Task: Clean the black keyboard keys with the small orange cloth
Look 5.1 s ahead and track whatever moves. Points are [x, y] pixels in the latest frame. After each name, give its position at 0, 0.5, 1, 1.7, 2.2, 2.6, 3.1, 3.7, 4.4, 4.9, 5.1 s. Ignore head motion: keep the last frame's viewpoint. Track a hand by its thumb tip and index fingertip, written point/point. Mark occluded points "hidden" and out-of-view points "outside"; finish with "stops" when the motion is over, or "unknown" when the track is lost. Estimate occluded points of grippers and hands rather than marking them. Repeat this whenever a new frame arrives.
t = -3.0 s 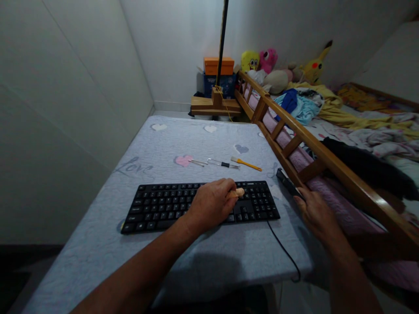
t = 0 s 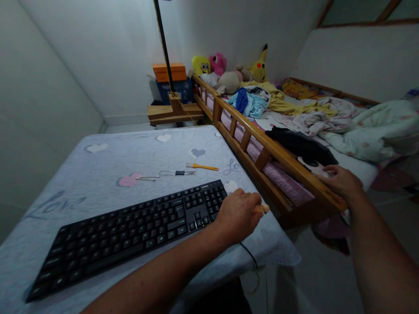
small orange cloth: [263, 208] [262, 210] [240, 202] [216, 188] [206, 193] [214, 217] [208, 191] [212, 204] [212, 210] [206, 189] [207, 192]
left hand: [259, 212]/[258, 210] [258, 214]/[257, 211] [236, 207]/[234, 203] [147, 205]/[148, 192] [66, 215]/[78, 211] [75, 217]/[85, 213] [69, 220]/[79, 213] [67, 221]/[78, 213] stops
right hand: [315, 173]/[322, 173] [319, 177]/[322, 176] [242, 209]/[239, 190] [217, 191]/[215, 184] [209, 195]/[203, 192] [218, 215]/[212, 216] [209, 193]/[206, 192] [213, 203]/[209, 205] [216, 212]/[211, 215] [209, 192]/[206, 191] [209, 194]/[205, 194]

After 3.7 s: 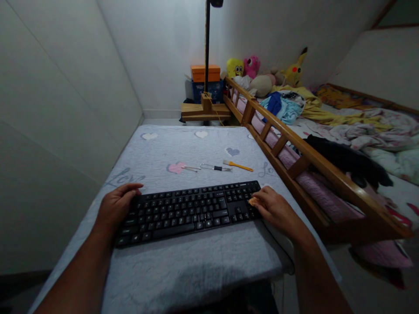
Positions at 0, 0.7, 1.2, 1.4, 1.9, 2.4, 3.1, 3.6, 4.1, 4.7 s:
small orange cloth: [253, 201] [252, 208] [246, 187] [246, 190] [255, 213] [246, 191] [257, 208] [253, 196] [261, 214] [248, 197]
right hand: [254, 201]/[250, 202] [255, 210]/[250, 212] [249, 190]/[246, 189] [248, 192]/[243, 192] [258, 215]/[252, 218] [247, 192]/[242, 191] [259, 209]/[253, 210] [255, 198]/[250, 200] [262, 213]/[256, 215] [249, 198]/[244, 200]

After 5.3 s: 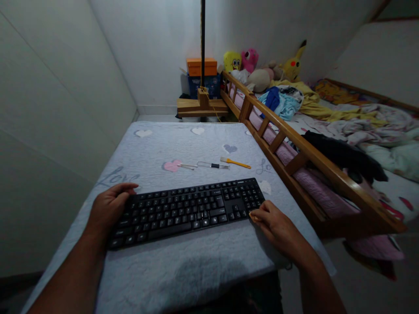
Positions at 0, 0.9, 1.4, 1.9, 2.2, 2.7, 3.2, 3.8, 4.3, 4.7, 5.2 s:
small orange cloth: [253, 216] [255, 203] [253, 201] [245, 195] [250, 211] [246, 188] [251, 187] [258, 185] [251, 187] [258, 190] [268, 212]
right hand: [257, 218]/[249, 220] [255, 204]/[250, 205] [255, 203]/[250, 205] [247, 196]/[241, 198] [253, 213]/[247, 216] [248, 190]/[243, 191] [254, 187]/[248, 190] [259, 186]/[253, 187] [254, 187]/[248, 188] [260, 191]/[254, 192] [270, 211]/[265, 215]

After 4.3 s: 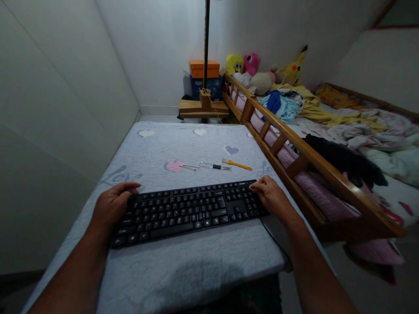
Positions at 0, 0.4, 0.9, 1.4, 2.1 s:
small orange cloth: [253, 188] [260, 191] [270, 214] [254, 190] [264, 211]
right hand: [256, 189]/[250, 190] [262, 193]/[256, 193] [271, 213]/[266, 217] [255, 191]/[250, 191] [266, 211]/[260, 213]

